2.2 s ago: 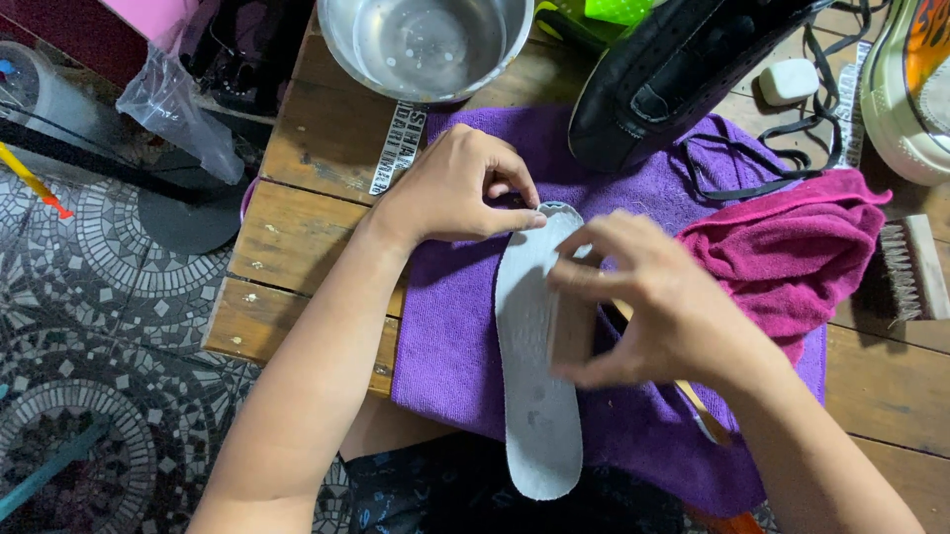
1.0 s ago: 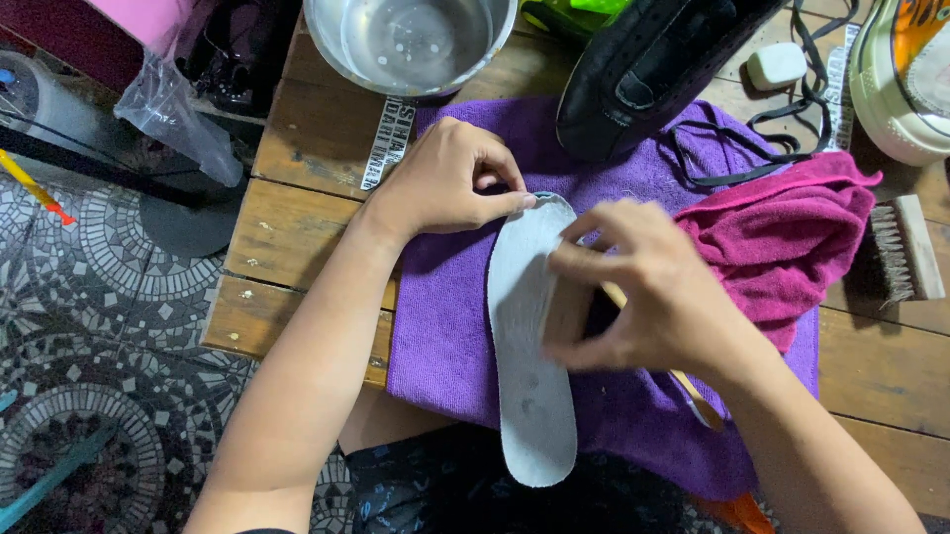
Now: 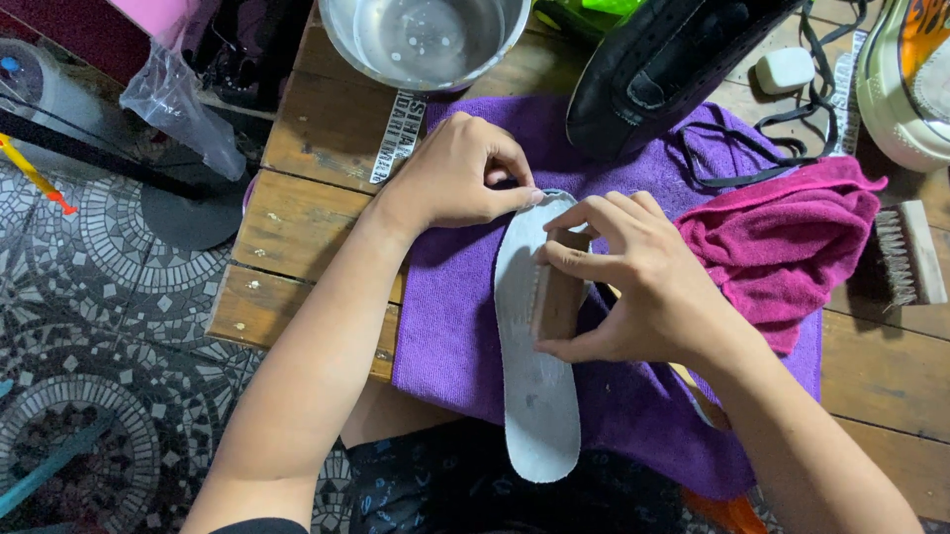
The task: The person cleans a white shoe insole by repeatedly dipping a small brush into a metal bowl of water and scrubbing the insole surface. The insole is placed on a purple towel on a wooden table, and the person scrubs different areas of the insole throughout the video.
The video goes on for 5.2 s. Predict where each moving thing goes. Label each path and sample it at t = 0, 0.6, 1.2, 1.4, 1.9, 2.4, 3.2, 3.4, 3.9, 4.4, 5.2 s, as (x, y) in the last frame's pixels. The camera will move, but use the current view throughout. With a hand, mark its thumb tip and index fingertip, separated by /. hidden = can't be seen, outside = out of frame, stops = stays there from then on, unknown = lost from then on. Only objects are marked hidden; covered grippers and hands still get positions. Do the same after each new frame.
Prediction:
small wooden scrub brush: (560, 291) (527, 321) (516, 334) (529, 331) (535, 260) (550, 262) (550, 244) (563, 257) (555, 255) (557, 257) (534, 293)
left hand: (538, 196)/(529, 197) (538, 196)/(527, 197) (530, 191)/(526, 196) (531, 191)/(526, 194) (515, 182)/(533, 192) (518, 176)/(537, 191) (517, 180)/(533, 191) (520, 181)/(536, 193) (527, 190)/(530, 193) (527, 187)/(528, 192) (520, 184)/(530, 194)
right hand: (533, 346)/(539, 264) (505, 377)/(490, 300) (504, 397)/(469, 317) (510, 392)/(497, 310) (510, 310)/(505, 239) (529, 319)/(523, 245) (522, 296)/(532, 226) (537, 308)/(545, 243) (530, 302)/(532, 231) (525, 308)/(543, 238) (513, 347)/(517, 275)

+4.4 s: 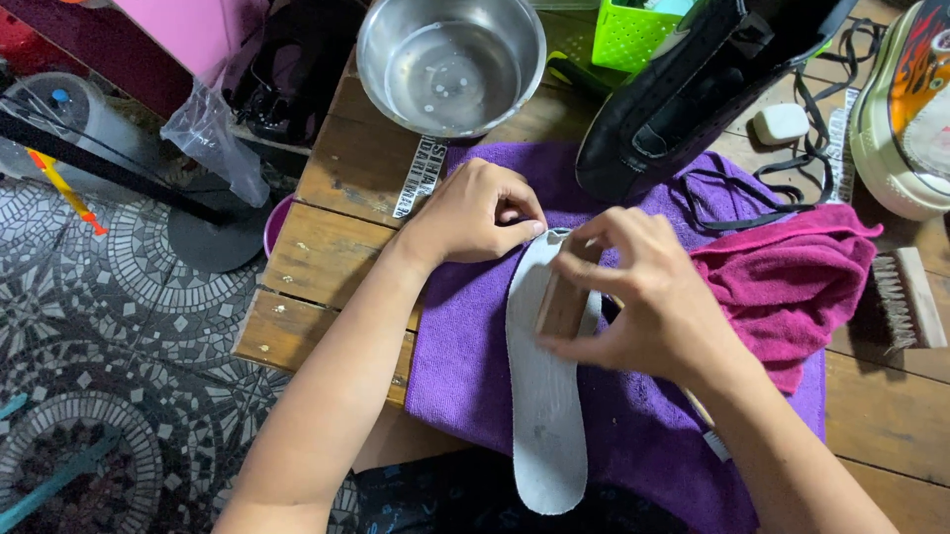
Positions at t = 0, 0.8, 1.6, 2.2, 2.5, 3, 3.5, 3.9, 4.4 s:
small wooden scrub brush: (566, 292) (544, 325) (562, 368) (547, 312) (543, 368) (532, 354) (545, 358) (567, 296) (592, 326)
left hand: (538, 226)/(539, 231) (532, 223)/(541, 232) (555, 237)/(542, 233) (548, 237)/(544, 236) (555, 238)/(541, 236) (558, 236)/(535, 234) (554, 231)/(532, 230) (554, 223)/(537, 227) (555, 232)/(539, 232)
right hand: (535, 340)/(553, 274) (522, 378)/(528, 308) (538, 435)/(523, 347) (530, 363)/(522, 295) (540, 433)/(497, 360) (526, 412)/(495, 341) (544, 407)/(517, 347) (553, 340)/(554, 273) (580, 385)/(552, 319)

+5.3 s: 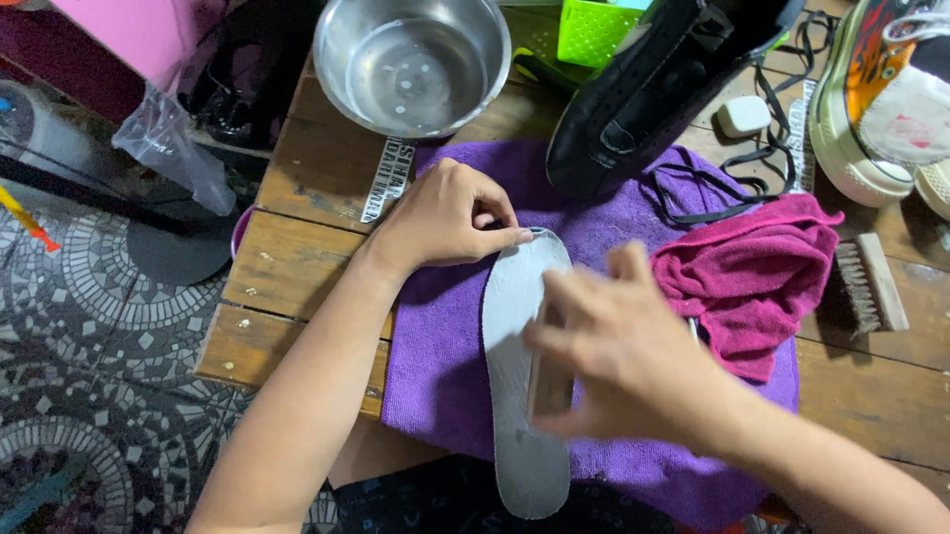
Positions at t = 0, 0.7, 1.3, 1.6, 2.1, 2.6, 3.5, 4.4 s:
small wooden scrub brush: (551, 366) (518, 306) (528, 299) (521, 304) (530, 299) (542, 267) (558, 401) (555, 437)
left hand: (530, 238)/(509, 235) (517, 227)/(510, 231) (514, 230)/(513, 230) (511, 227)/(510, 232) (515, 231)/(512, 234) (513, 229)/(510, 232) (529, 232)/(514, 232) (532, 243)/(510, 232)
right hand: (539, 422)/(538, 347) (504, 348)/(489, 292) (510, 352)/(500, 281) (503, 346)/(492, 284) (511, 341)/(523, 294) (522, 315)/(510, 247) (530, 454)/(524, 374) (545, 506)/(521, 410)

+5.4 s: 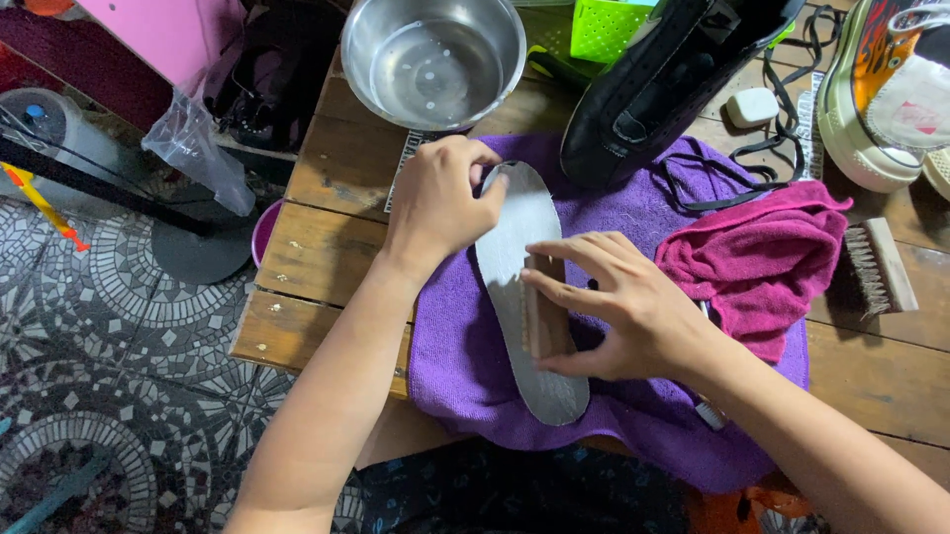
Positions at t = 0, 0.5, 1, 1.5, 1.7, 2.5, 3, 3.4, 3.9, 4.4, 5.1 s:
small wooden scrub brush: (546, 309) (534, 310) (526, 406) (572, 379) (570, 395) (572, 342) (578, 339) (577, 343) (564, 382) (545, 395) (539, 377)
white shoe insole: (530, 294) (533, 292) (533, 289) (530, 284) (532, 280) (534, 279) (534, 279) (534, 279) (533, 279) (530, 276) (527, 274)
left hand: (502, 176)/(497, 169) (511, 167)/(509, 168) (505, 165)/(513, 167) (506, 160)/(504, 165) (505, 161)/(502, 161) (590, 460)/(549, 451) (540, 445)/(519, 478) (495, 500)/(518, 495) (510, 300)/(498, 270) (512, 353)/(503, 265) (511, 347)/(506, 270)
right hand: (532, 361)/(516, 279) (519, 366)/(513, 284) (514, 467)/(488, 394) (560, 431)/(545, 350) (548, 440)/(547, 367) (568, 403)/(539, 313) (569, 404)/(546, 312) (576, 416)/(543, 318) (558, 440)/(542, 370) (539, 451)/(512, 381) (537, 438)/(505, 359)

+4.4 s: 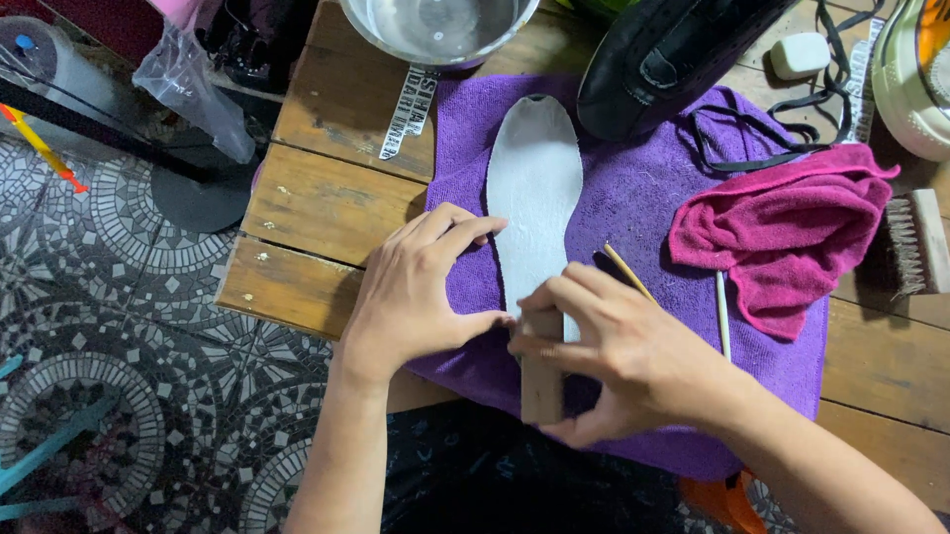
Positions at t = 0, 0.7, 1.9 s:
small wooden scrub brush: (542, 365) (537, 346) (546, 285)
right hand: (532, 422)/(508, 349) (531, 408)/(501, 324) (534, 333)/(528, 257)

